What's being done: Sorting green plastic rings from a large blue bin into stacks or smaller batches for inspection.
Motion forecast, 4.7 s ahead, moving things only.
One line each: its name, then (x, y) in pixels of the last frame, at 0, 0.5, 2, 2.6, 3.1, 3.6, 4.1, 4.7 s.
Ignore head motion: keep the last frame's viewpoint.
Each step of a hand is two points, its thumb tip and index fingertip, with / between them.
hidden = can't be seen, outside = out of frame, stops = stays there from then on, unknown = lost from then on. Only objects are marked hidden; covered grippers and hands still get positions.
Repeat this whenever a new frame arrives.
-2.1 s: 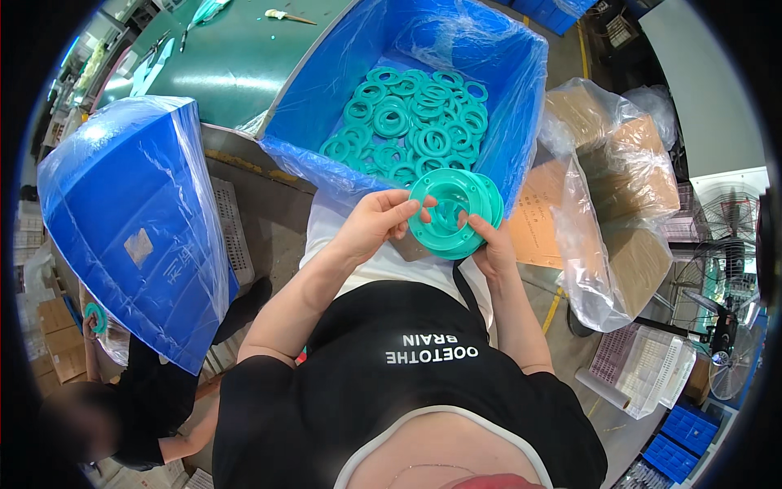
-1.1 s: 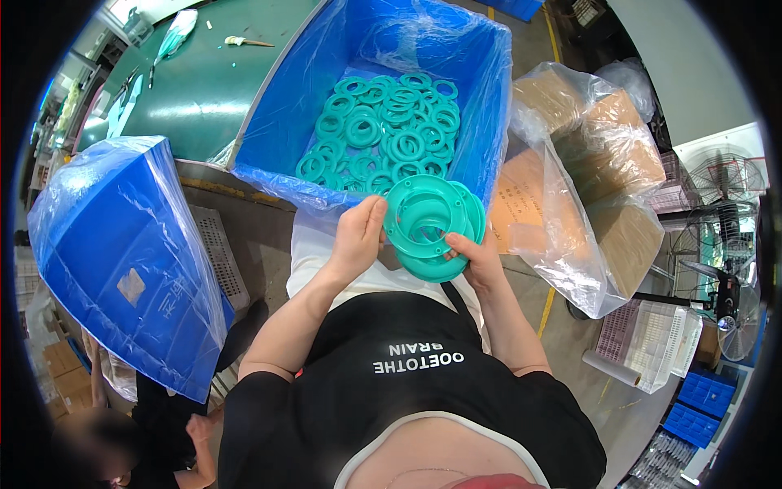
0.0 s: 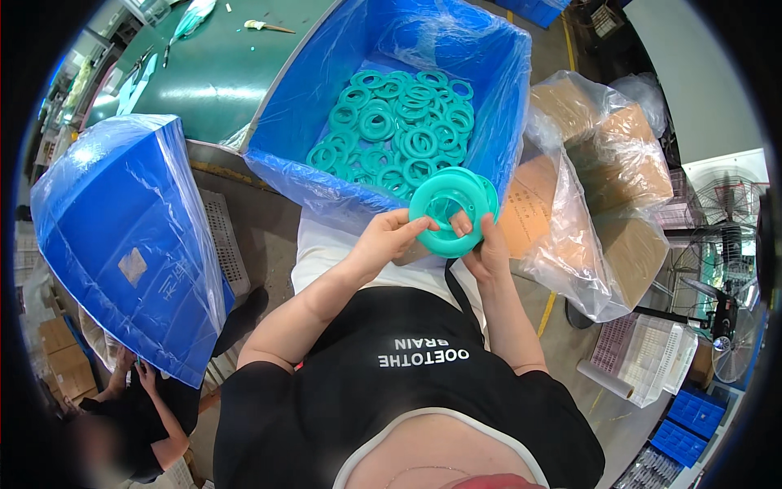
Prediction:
stack of green plastic rings: (457, 210) (440, 227) (562, 201) (463, 215) (465, 221) (463, 220) (567, 200) (448, 221)
green plastic ring: (448, 214) (435, 220) (621, 189) hidden hidden hidden hidden hidden
green plastic ring: hidden hidden hidden (457, 220) (438, 238) (432, 237) (627, 207) hidden
left hand: (423, 219)/(435, 222) (392, 222)/(419, 220) (390, 214)/(397, 221) (423, 231)/(440, 237) (413, 219)/(423, 237) (407, 220)/(401, 220) (387, 204)/(391, 221) (421, 215)/(429, 228)
right hand: (484, 213)/(467, 209) (473, 210)/(456, 208) (595, 216)/(578, 201) (483, 209)/(478, 203) (462, 228)/(467, 218) (457, 232)/(463, 218) (596, 214)/(585, 207) (434, 257)/(440, 236)

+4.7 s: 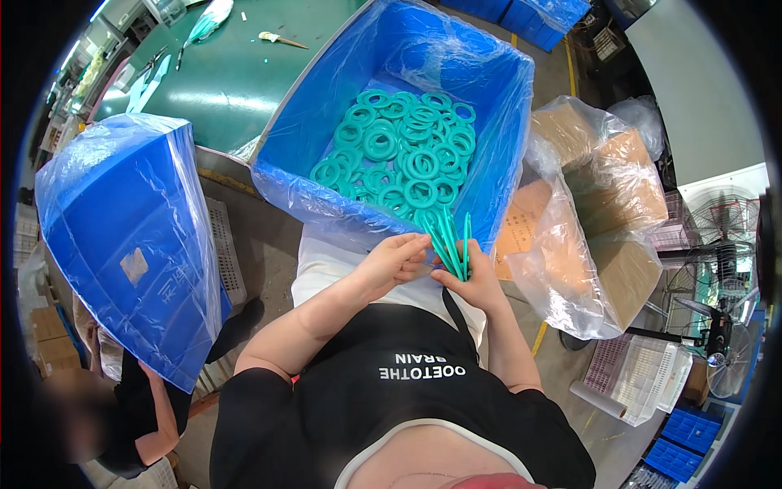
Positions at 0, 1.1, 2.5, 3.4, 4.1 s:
left hand: (424, 235)/(431, 248) (416, 237)/(419, 239) (417, 245)/(426, 245) (410, 237)/(417, 235) (413, 238)/(406, 231)
right hand: (434, 276)/(441, 256) (472, 242)/(463, 244) (462, 236)/(456, 239) (490, 234)/(473, 242) (488, 232)/(459, 246)

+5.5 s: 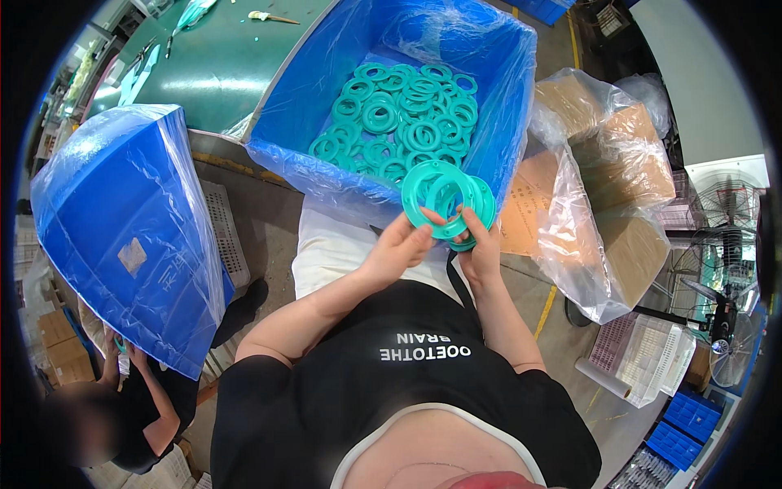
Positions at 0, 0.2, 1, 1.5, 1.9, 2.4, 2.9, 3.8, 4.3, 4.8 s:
stack of green plastic rings: (459, 208) (464, 209) (576, 190) (446, 202) (459, 206) (473, 209) (455, 211) (511, 188) (480, 199) (459, 210)
green plastic ring: (437, 199) (439, 198) (612, 170) hidden hidden hidden hidden hidden hidden hidden
green plastic ring: hidden hidden hidden hidden hidden hidden hidden hidden (479, 195) (455, 211)
left hand: (429, 229)/(440, 222) (421, 213)/(433, 218) (416, 227)/(426, 234) (441, 239)/(441, 219) (434, 231)/(430, 217) (393, 192)/(408, 199) (431, 230)/(437, 214) (422, 227)/(433, 226) (421, 213)/(433, 223) (415, 205)/(436, 218)
right hand: (469, 212)/(463, 207) (464, 217)/(460, 211) (598, 195)/(587, 184) (459, 201)/(439, 199) (465, 201)/(447, 198) (476, 203)/(463, 199) (452, 211)/(448, 212) (528, 202)/(524, 197) (516, 201)/(493, 200) (478, 210)/(463, 210)

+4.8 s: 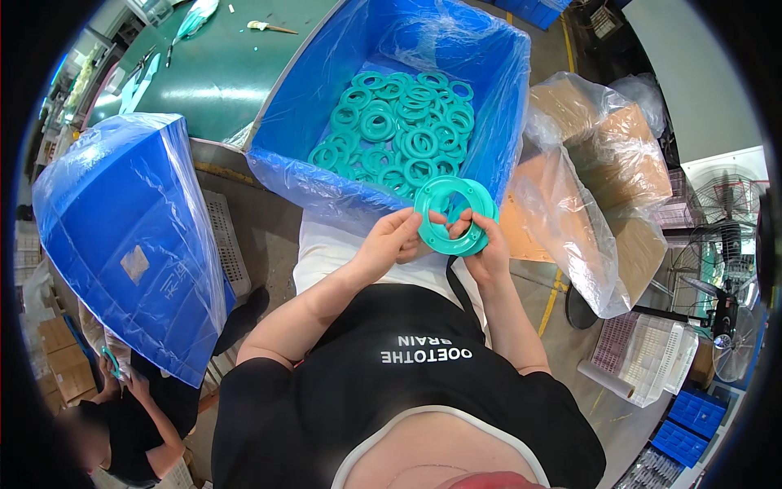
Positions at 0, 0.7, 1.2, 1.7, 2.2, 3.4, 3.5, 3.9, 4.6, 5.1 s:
stack of green plastic rings: (457, 215) (460, 215) (509, 202) (445, 228) (449, 213) (447, 207) (446, 207) (445, 212) (443, 208) (456, 202)
green plastic ring: (453, 216) (431, 216) (600, 181) hidden hidden hidden hidden hidden hidden hidden
left hand: (414, 211)/(435, 223) (393, 204)/(390, 209) (411, 209)/(417, 225) (410, 209)/(419, 230) (421, 218)/(429, 231) (435, 245)/(434, 227) (435, 245)/(434, 227) (428, 242)/(426, 230) (430, 245)/(428, 227) (410, 231)/(420, 227)
right hand: (476, 215)/(461, 215) (457, 228)/(452, 229) (542, 203)/(524, 195) (435, 263)/(436, 242) (458, 217)/(455, 222) (456, 220)/(455, 223) (456, 221)/(455, 224) (449, 227)/(451, 227) (452, 223)/(449, 226) (466, 214)/(463, 216)

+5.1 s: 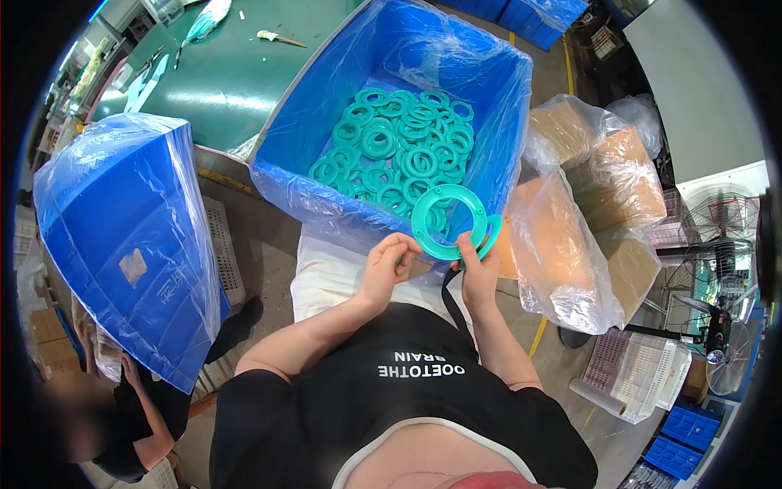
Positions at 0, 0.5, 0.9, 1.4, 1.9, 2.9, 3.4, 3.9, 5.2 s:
stack of green plastic rings: (455, 224) (445, 235) (452, 236) (439, 241) (446, 234) (435, 235) (435, 246) (583, 206) hidden
left hand: (409, 251)/(419, 247) (437, 262)/(435, 253) (427, 254)/(418, 250) (415, 238)/(405, 242) (419, 250)/(414, 253) (414, 245)/(413, 234) (403, 258)/(404, 224) (283, 277)/(286, 279) (286, 94)/(291, 61)
right hand: (465, 236)/(461, 237) (429, 262)/(439, 249) (429, 260)/(436, 247) (439, 261)/(436, 248) (435, 258)/(434, 244) (427, 260)/(425, 253) (427, 268)/(426, 264) (595, 217)/(607, 204) (429, 175)/(431, 165)

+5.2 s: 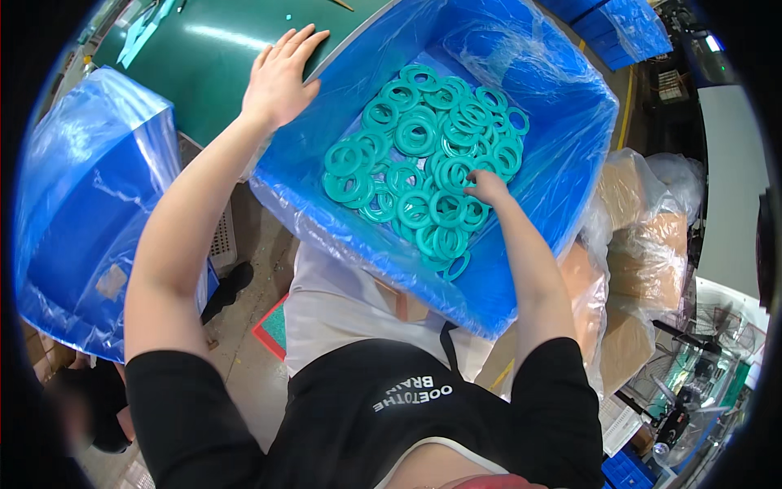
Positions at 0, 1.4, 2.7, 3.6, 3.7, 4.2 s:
stack of green plastic rings: hidden (448, 132) (477, 300) (462, 351) (500, 343) (489, 355)
left hand: (310, 76)/(325, 31) (297, 85)/(325, 35) (430, 295)/(437, 287) (423, 331)/(434, 317) (419, 327)/(434, 318) (439, 334)/(445, 331)
right hand: (463, 196)/(468, 183) (429, 154)/(446, 138) (449, 325)/(468, 310) (473, 363)/(479, 342) (524, 361)/(525, 339) (510, 370)/(502, 363)

